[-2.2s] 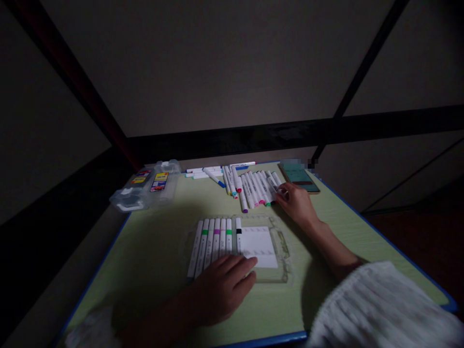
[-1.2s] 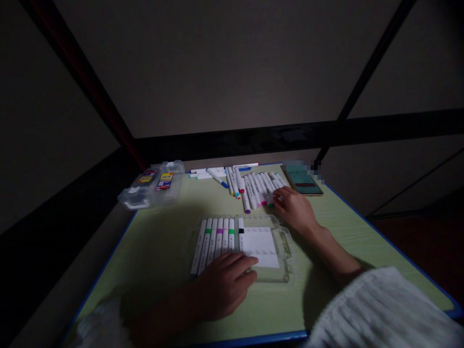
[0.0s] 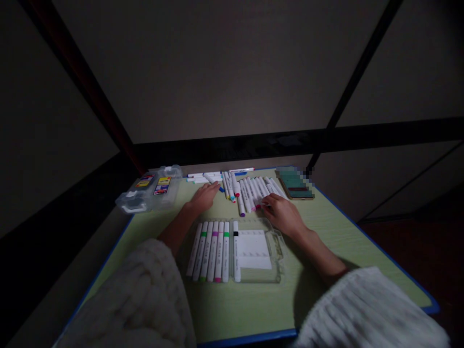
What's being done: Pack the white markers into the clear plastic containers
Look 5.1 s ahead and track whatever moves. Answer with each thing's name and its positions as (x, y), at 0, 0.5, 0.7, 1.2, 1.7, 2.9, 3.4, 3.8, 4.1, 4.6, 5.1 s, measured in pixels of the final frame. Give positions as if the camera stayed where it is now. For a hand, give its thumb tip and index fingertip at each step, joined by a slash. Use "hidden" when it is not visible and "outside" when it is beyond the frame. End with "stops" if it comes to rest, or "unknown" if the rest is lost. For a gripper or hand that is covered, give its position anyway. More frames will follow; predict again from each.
white marker with blue cap: (215, 183) (210, 194) (207, 203) (208, 208) (208, 209) (240, 219) (246, 220) (246, 227) (248, 231) (247, 234) (244, 240)
left hand: (208, 196)/(220, 186) (211, 197)/(215, 200) (213, 204)/(215, 206) (196, 211)/(199, 211) (194, 212)/(195, 213) (227, 236)/(230, 229) (234, 250)/(238, 242) (245, 266)/(242, 255) (245, 268)/(247, 261) (246, 274)/(250, 266) (249, 278)/(251, 269)
right hand: (265, 207)/(264, 207) (264, 207)/(262, 208) (263, 208)/(262, 209) (263, 209)/(261, 209) (263, 209)/(261, 209) (250, 208)/(250, 208) (252, 207)/(250, 203) (249, 209)/(252, 206) (249, 209)/(252, 209) (245, 213)/(247, 211) (243, 221)/(242, 217)

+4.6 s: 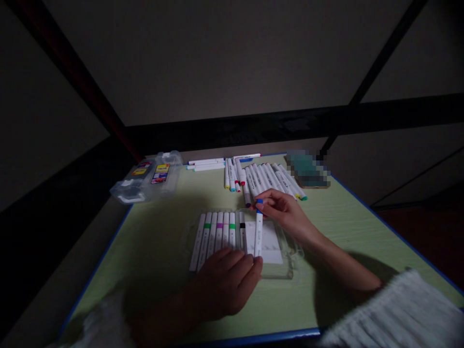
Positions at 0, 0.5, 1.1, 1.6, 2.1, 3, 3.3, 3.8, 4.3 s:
white marker with blue cap: (259, 230) (254, 235) (252, 239) stops
right hand: (255, 205)/(256, 202) (251, 213)/(250, 208) (249, 218)/(245, 213) (250, 219)/(243, 215) (250, 219)/(243, 213) (249, 221)/(242, 215) (249, 222)/(241, 217) (255, 215)/(245, 213) (254, 215)/(247, 216)

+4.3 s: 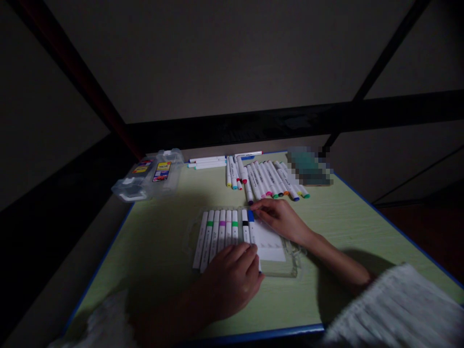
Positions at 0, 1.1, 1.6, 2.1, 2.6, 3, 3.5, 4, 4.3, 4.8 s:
left hand: (263, 273)/(259, 261) (264, 278)/(260, 257) (265, 276)/(261, 257) (265, 280)/(260, 259) (265, 279)/(260, 258) (263, 281)/(260, 258) (263, 281)/(260, 259) (262, 282)/(257, 265) (246, 237)/(246, 233) (235, 182)/(238, 173)

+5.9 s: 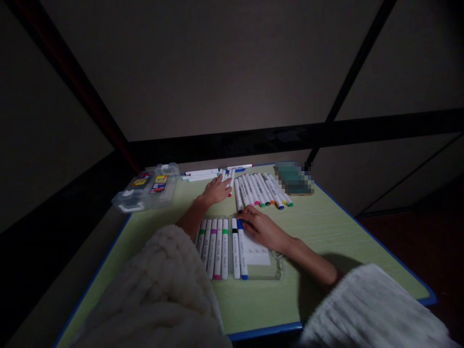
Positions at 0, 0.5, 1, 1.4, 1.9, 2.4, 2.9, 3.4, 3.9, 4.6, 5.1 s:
white marker with red ends: hidden hidden (216, 186) (217, 186) (217, 186) (217, 189) (216, 195) (217, 206) (213, 209) (210, 212) (210, 212)
bunch of white markers with mixed-color ends: (225, 184) (217, 182) (207, 182) (208, 183) (210, 182) (210, 183) (208, 189) (205, 199) (203, 203) stops
small bunch of white markers with teal ends: (199, 177) (199, 177) (199, 178) (199, 177) (202, 176) (206, 177) (208, 182) (203, 193) stops
white marker with dark tip: hidden hidden hidden hidden hidden hidden (227, 191) (227, 191) (227, 191) (215, 170) (211, 180)
left hand: (230, 188)/(231, 179) (218, 188)/(223, 183) (204, 187)/(204, 178) (200, 191)/(204, 173) (209, 183)/(208, 176) (209, 183)/(209, 176) (196, 201)/(208, 179) (198, 213)/(207, 188) (217, 208)/(218, 187) (214, 175)/(213, 176) unknown
right hand: (245, 224)/(233, 223) (245, 224)/(236, 225) (245, 225)/(236, 225) (245, 224)/(236, 225) (244, 223)/(235, 223) (244, 223)/(235, 223) (244, 224)/(235, 223) (268, 202)/(263, 195) (269, 198)/(267, 194) (267, 200)/(266, 193) (266, 200)/(264, 192)

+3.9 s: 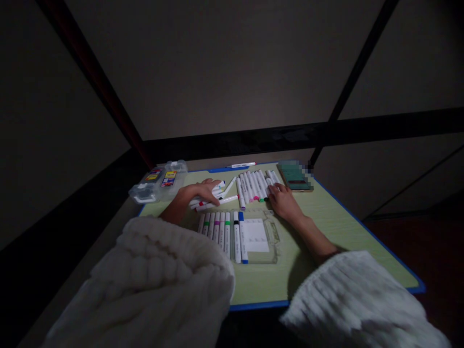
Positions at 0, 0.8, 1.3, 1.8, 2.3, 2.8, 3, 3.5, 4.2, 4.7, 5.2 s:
white marker with red ends: (218, 203) (215, 207) (215, 207) (215, 207) (215, 207) (215, 207) (215, 207) (218, 207) (217, 205) (215, 198) (241, 196)
small bunch of white markers with teal ends: (211, 188) (212, 187) (211, 188) (210, 190) (202, 192) stops
white marker with dark tip: (228, 189) (219, 166) (216, 175) (212, 184) (207, 185) stops
left hand: (221, 201)/(222, 183) (219, 171)/(218, 172) unknown
right hand: (270, 193)/(268, 189) (268, 195)/(267, 189) (267, 195)/(266, 188) (263, 197)/(260, 189) (263, 198)/(261, 190) (263, 199)/(260, 191) (263, 199)/(260, 191) (262, 196)/(261, 189) (255, 201)/(253, 196) (250, 207)/(246, 203) (257, 193)/(255, 184)

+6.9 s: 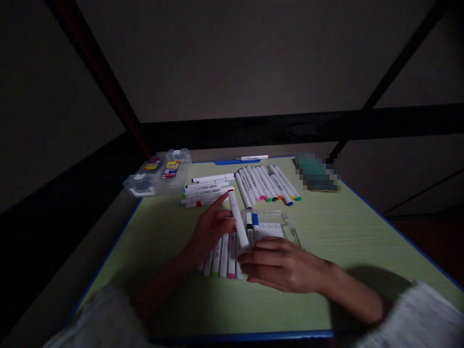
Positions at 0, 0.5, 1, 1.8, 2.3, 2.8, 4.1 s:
white marker with red ends: (239, 222) (255, 230) (265, 233) (264, 242) (266, 246) stops
left hand: (238, 220)/(229, 195) (246, 241)/(256, 220) (249, 250)/(265, 230) (251, 257)/(266, 239) (252, 258)/(267, 238) (252, 259)/(267, 238) (254, 260)/(264, 236)
right hand: (250, 278)/(245, 275) (252, 278)/(251, 279) (271, 289)/(266, 281) (276, 297)/(265, 284) (285, 252)/(262, 245) (281, 248)/(260, 246) (280, 247)/(259, 245)

